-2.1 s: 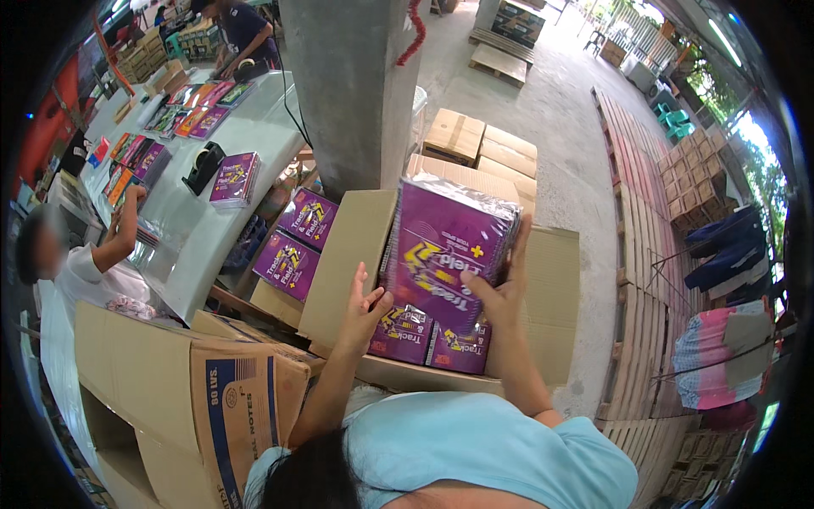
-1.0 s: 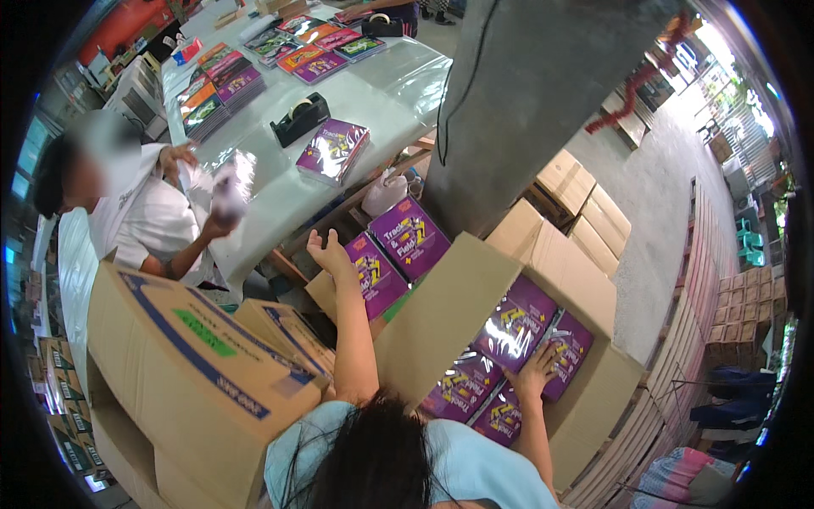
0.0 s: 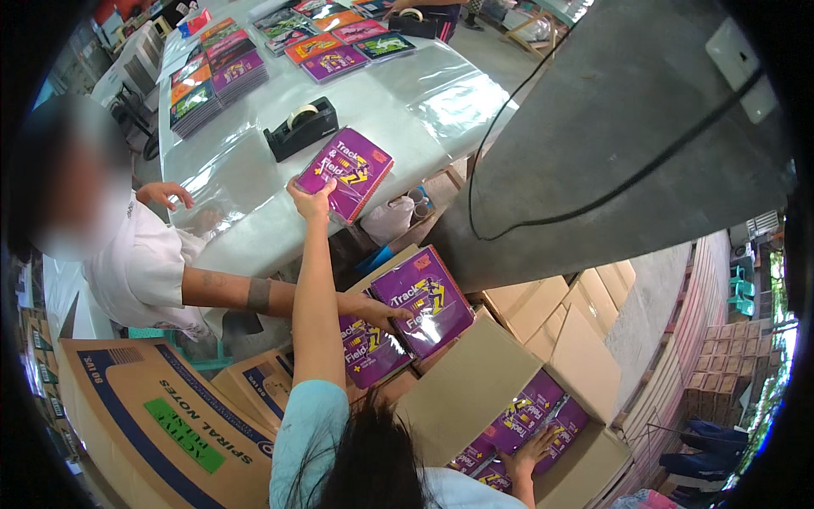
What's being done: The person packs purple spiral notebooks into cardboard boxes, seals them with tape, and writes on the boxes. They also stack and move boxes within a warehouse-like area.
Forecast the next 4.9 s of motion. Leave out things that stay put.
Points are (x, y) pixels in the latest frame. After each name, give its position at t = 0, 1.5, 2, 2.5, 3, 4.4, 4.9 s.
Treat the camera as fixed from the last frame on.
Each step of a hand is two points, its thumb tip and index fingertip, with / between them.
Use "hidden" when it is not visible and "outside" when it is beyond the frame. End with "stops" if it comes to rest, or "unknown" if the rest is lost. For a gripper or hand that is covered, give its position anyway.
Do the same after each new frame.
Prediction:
wrapped pack of purple notebooks: (346, 173) (450, 464) stops
wrapped pack of purple notebooks: (424, 300) (424, 300) (424, 300) (424, 300) (424, 291) outside (490, 496)
left hand: (330, 178)/(297, 174) outside/(369, 499) (391, 503)/(378, 487) (405, 356)/(379, 337) (426, 300)/(381, 293) (468, 505)/(472, 479) (445, 486)/(443, 455)
right hand: (498, 453)/(550, 427) (472, 476)/(494, 457) (473, 477)/(504, 463) (471, 436)/(502, 417) (467, 437)/(500, 418) outside (508, 492)/(539, 481)

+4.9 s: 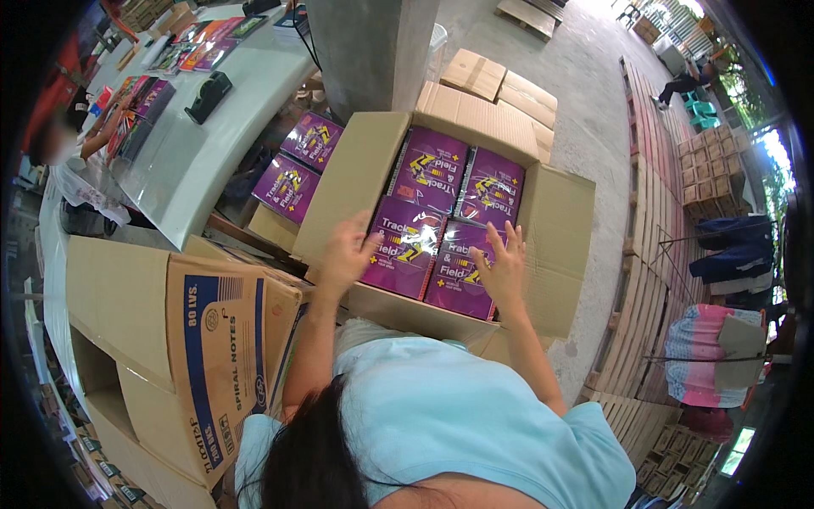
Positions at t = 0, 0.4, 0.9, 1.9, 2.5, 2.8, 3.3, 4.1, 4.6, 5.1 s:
wrapped pack of purple notebooks: (286, 187) (286, 187) (286, 187) (286, 147) (429, 164) (428, 151) stops
wrapped pack of purple notebooks: hidden hidden hidden hidden (257, 180) (257, 180) (277, 168) (484, 212) (507, 191) (503, 183)
left hand: (377, 239)/(362, 212) (418, 266)/(421, 216) (357, 216)/(335, 190) (288, 170)/(247, 150) (315, 171)/(303, 158) (289, 200)/(286, 205) (300, 206)/(290, 215) (430, 224)/(401, 164) (433, 209)/(447, 172) (348, 130)/(322, 121)
right hand: (473, 253)/(496, 226) (462, 248)/(489, 226) (458, 184)/(483, 164) (430, 189)/(452, 162) (436, 205)/(455, 165) (412, 207)/(413, 165) (420, 212)/(420, 169) (502, 229)/(526, 185) (483, 237)/(493, 196) (440, 217)/(464, 172)

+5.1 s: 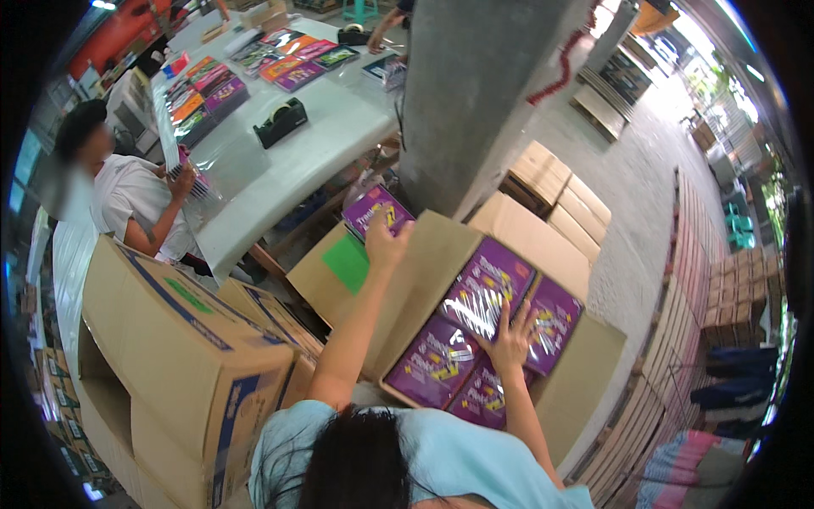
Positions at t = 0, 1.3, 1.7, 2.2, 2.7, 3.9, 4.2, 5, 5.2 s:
wrapped pack of purple notebooks: (376, 213) (453, 356) (435, 361) stops
wrapped pack of purple notebooks: hidden (369, 232) (369, 232) (369, 232) (377, 226) (537, 453) (497, 400) stops
left hand: (408, 228)/(384, 208) (422, 372)/(386, 291) (378, 329)/(361, 286) (360, 244)/(348, 247) (386, 233)/(359, 247) (460, 477)/(464, 445) (419, 465)/(415, 436) (373, 389)/(366, 369) (369, 377)/(376, 359)
right hand: (475, 338)/(510, 302) (469, 400)/(491, 345) (450, 387)/(486, 365) (428, 337)/(450, 306) (427, 345)/(449, 312) (559, 477)/(602, 442) (531, 428)/(570, 406) (546, 292)/(569, 278) (523, 286)/(549, 272)

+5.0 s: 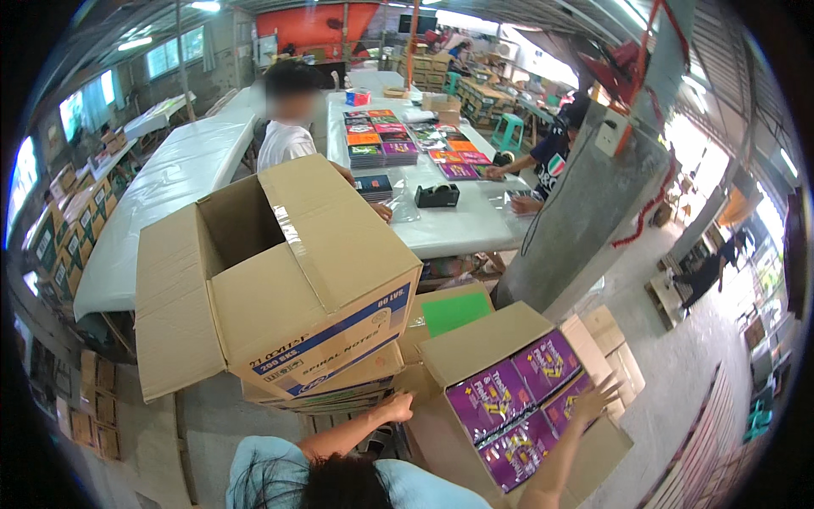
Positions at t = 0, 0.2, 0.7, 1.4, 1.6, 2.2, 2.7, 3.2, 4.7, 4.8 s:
large brown cardboard box: (525, 407) (525, 407) (526, 414) (521, 414) (528, 407) (525, 412) (527, 421) (523, 424) (514, 426) (516, 425)
left hand: (414, 410)/(416, 393) (415, 401)/(428, 391) (404, 417)/(408, 415) (504, 432)/(511, 404) (512, 432)/(520, 406) (493, 413)/(494, 387) (502, 397)/(509, 374) (499, 380)/(503, 338) (574, 384)/(575, 383) (574, 384)/(575, 385)
right hand: (583, 385)/(603, 381) (567, 381)/(588, 380) (564, 377)/(566, 371) (600, 403)/(613, 407) (619, 386)/(628, 394) (526, 418)/(551, 402) (541, 423)/(565, 411) (595, 448)/(587, 442) (607, 388)/(629, 385) (610, 384)/(627, 382)

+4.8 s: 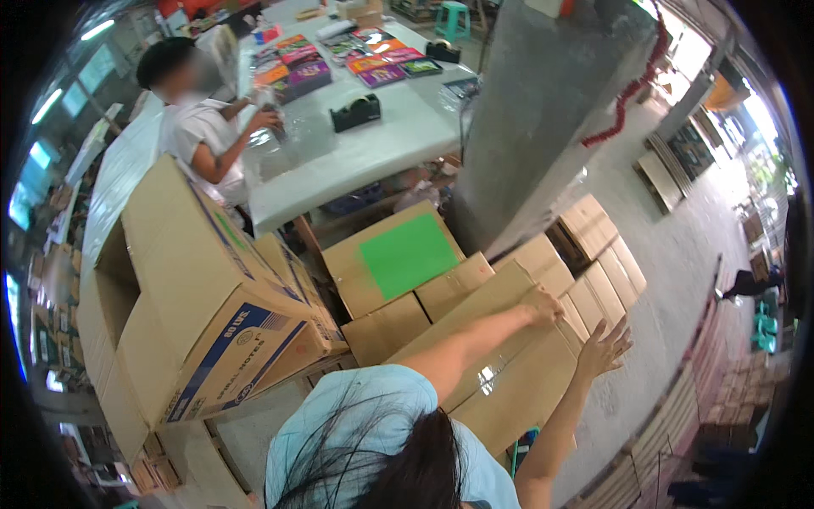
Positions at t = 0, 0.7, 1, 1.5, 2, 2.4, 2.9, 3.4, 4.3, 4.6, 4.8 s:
large brown cardboard box: (493, 365) (496, 357) (495, 359) (503, 352) (498, 358) stops
right hand: (598, 326)/(620, 322) (584, 317)/(579, 332) stops

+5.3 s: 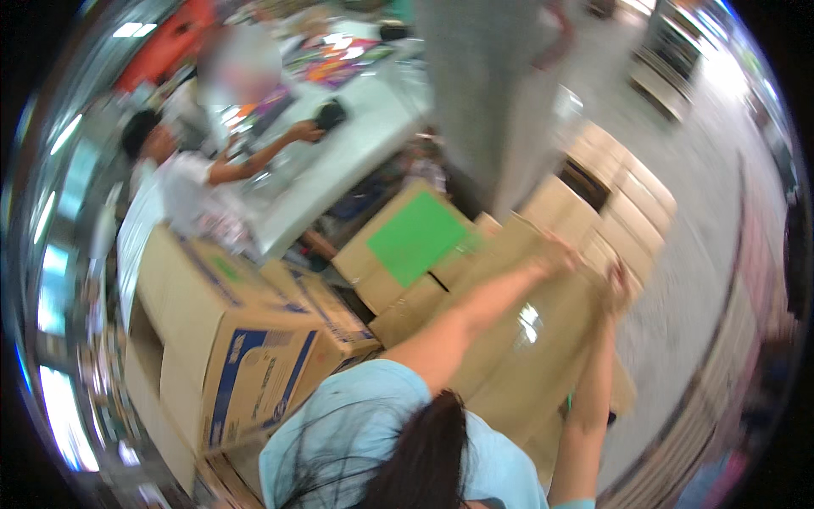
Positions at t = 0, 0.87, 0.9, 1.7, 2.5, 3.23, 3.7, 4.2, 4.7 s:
blue packing tape dispenser: hidden (601, 409) (601, 409) (603, 405) (557, 367) (565, 376) (524, 349) (529, 353) (535, 325)
left hand: (577, 263)/(575, 261) (559, 241)/(555, 234) (562, 243)/(557, 236) (566, 247)/(560, 243) (578, 259)/(580, 259) (579, 266)/(582, 257) (563, 265)/(568, 232) (575, 319)/(540, 322) (572, 247)/(569, 247)
right hand: (617, 268)/(621, 262) (576, 438)/(581, 440) (580, 437)/(583, 440) (595, 414)/(620, 399) (539, 378)/(596, 374) (552, 379)/(599, 376) (504, 352)/(543, 348) (503, 358)/(542, 355) (509, 333)/(550, 323)

